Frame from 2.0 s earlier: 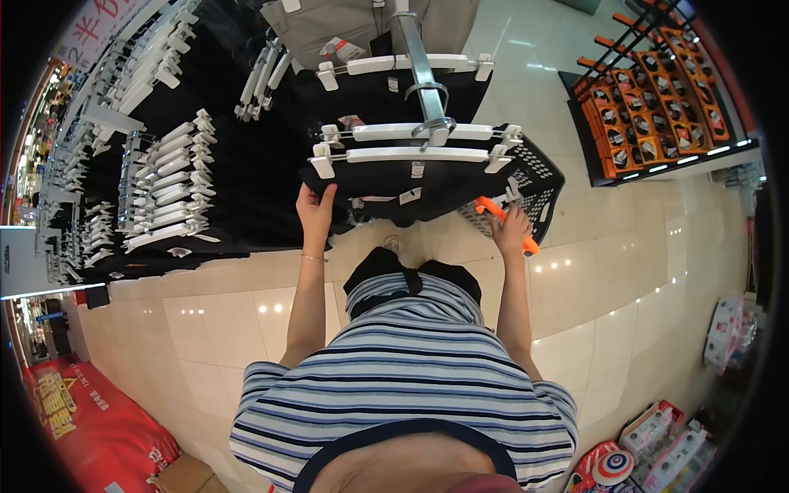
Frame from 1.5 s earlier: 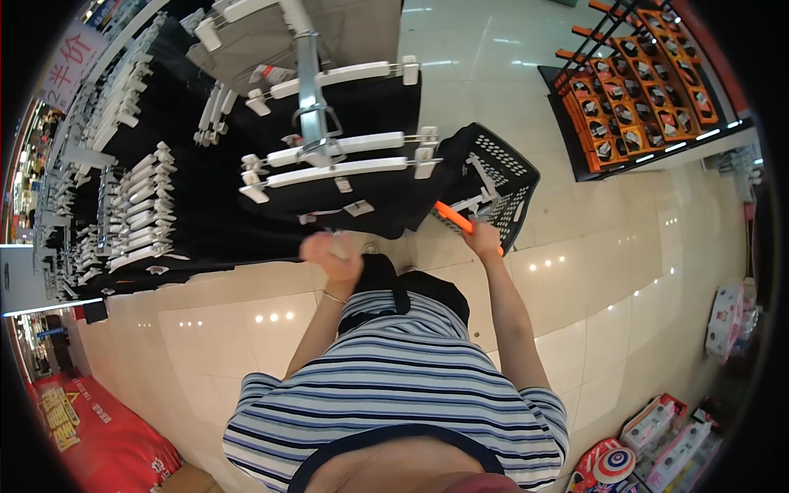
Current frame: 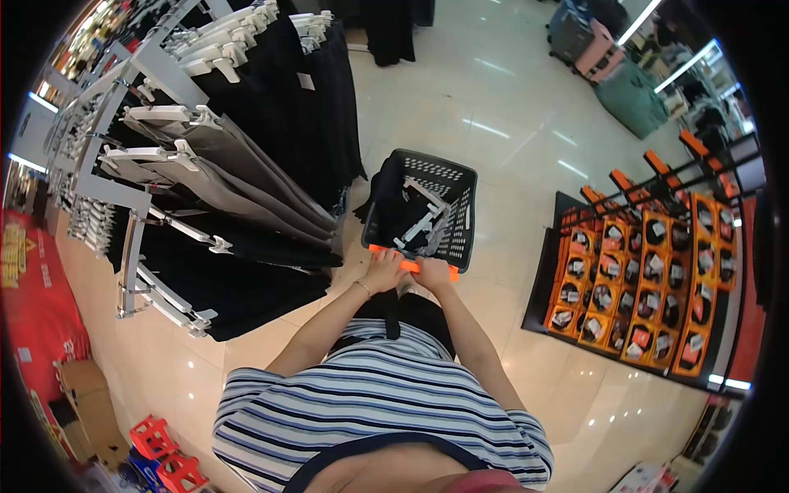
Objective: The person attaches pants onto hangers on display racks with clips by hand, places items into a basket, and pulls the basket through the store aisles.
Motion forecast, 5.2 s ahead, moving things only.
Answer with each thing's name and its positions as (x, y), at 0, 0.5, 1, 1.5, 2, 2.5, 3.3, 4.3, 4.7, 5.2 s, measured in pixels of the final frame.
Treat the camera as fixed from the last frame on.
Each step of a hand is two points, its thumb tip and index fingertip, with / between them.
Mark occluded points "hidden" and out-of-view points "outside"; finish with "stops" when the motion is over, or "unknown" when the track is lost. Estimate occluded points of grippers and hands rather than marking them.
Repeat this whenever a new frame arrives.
black shopping basket with orange handle: (423, 210) (419, 141) (408, 91) (386, 59) (354, 47) (323, 45) (291, 39) (253, 43) (244, 44) (239, 43)
left hand: (406, 272)/(401, 258) (424, 196)/(415, 188) (426, 132)/(417, 128) (417, 87)/(407, 88) (384, 65)/(376, 68) (353, 57)/(346, 60) (316, 46)/(311, 49) (277, 47)/(272, 50) (266, 48)/(262, 52) (253, 50)/(249, 53)
right hand: (413, 271)/(420, 266) (429, 195)/(434, 191) (431, 134)/(434, 130) (419, 87)/(420, 84) (386, 66)/(386, 64) (357, 59)/(357, 57) (320, 48)/(319, 46) (280, 48)/(279, 46) (269, 48)/(269, 47) (256, 51)/(256, 50)

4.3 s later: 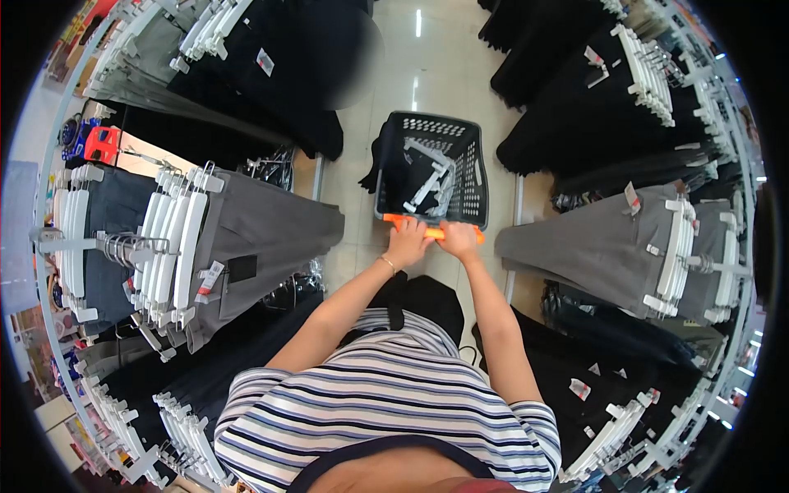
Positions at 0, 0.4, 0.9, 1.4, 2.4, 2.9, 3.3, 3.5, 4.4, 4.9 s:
black shopping basket with orange handle: (430, 171) (434, 135) (452, 94) (460, 68) (483, 29) stops
dark navy pants with gray and white tags: (579, 117) (579, 117) (579, 117) (579, 117) (563, 123) (553, 131) (548, 121) (547, 116) (560, 128) (560, 123)
left hand: (430, 242)/(422, 227) (432, 203)/(424, 193) (433, 151)/(426, 141) (433, 107)/(426, 100) (545, 57)/(539, 58) (567, 74)/(571, 77) (572, 49)/(574, 68) (576, 35)/(584, 59) (574, 66)/(576, 68) (576, 64)/(578, 64)
right hand: (438, 238)/(445, 232) (440, 202)/(446, 197) (440, 152)/(445, 148) (515, 100)/(525, 97) (596, 100)/(590, 105) (605, 101)/(594, 103) (589, 82)/(584, 90) (599, 88)/(585, 83) (600, 87)/(603, 92) (585, 78)/(589, 72)

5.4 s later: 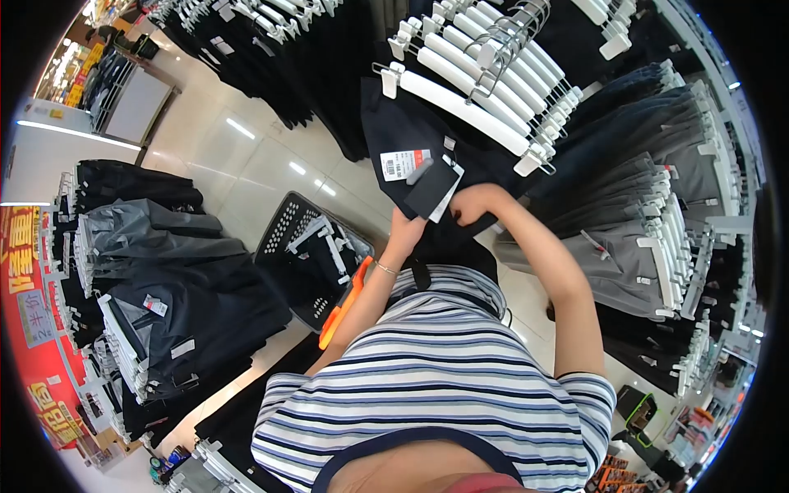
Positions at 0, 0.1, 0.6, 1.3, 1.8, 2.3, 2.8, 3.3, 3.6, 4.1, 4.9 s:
black shopping basket with orange handle: (313, 261) (313, 261) (313, 261) (313, 261) (313, 261) (313, 261) (313, 261) (313, 261) (313, 261) (313, 261) (260, 237)
dark navy pants with gray and white tags: (438, 166) (436, 162) (428, 161) (451, 172) (443, 176) (443, 175) (450, 172) (451, 178) (442, 186) (446, 169) (441, 138)
left hand: (430, 207)/(425, 190) (428, 202)/(422, 188) (402, 193)/(404, 195) (424, 193)/(429, 195) (414, 187)/(440, 184) (409, 230)/(405, 223) (422, 209)/(406, 191) (440, 231)/(446, 222) (430, 239)/(430, 223) (369, 262)/(357, 262) (318, 247)/(312, 243)
right hand: (458, 222)/(456, 219) (453, 219)/(454, 213) (441, 215)/(440, 215) (459, 221)/(468, 226) (475, 219)/(479, 208) (467, 236)/(455, 227) (470, 235)/(474, 227) (489, 238)/(502, 224) (444, 261)/(451, 244) (454, 231)/(450, 219) (376, 168)/(371, 172)

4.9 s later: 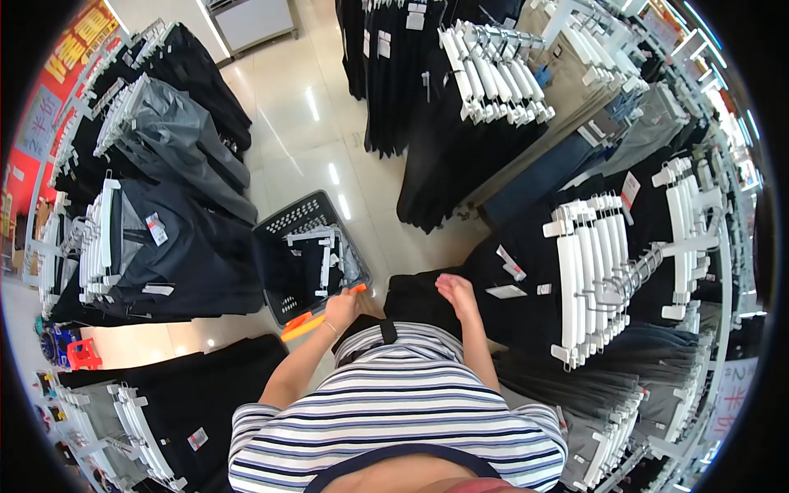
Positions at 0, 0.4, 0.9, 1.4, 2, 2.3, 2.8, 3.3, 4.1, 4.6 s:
black shopping basket with orange handle: (308, 256) (300, 222) (285, 174) (271, 138) (278, 108) (278, 108) (278, 108) (278, 108) (267, 164) (273, 180)
black pants with red and white price tag: (450, 160) (450, 160) (442, 151) (439, 159) (433, 161) (433, 153) (421, 137) (415, 127) (421, 135) (429, 111)
left hand: (357, 303)/(353, 296) (332, 259)/(327, 258) (311, 209)/(307, 209) (300, 180)/(296, 177) (387, 152)/(393, 156) (392, 131)/(399, 129) (386, 94)/(398, 110) (375, 97)/(383, 104) (293, 163)/(288, 167) (265, 205)/(252, 201)
right hand: (450, 277)/(443, 275) (447, 165)/(456, 153) (438, 133)/(440, 138) (445, 140)/(434, 154) (430, 146)/(423, 139) (428, 136)/(431, 138) (422, 133)/(414, 131) (422, 147)/(417, 139) (404, 154)/(414, 169) (380, 149)/(375, 161)

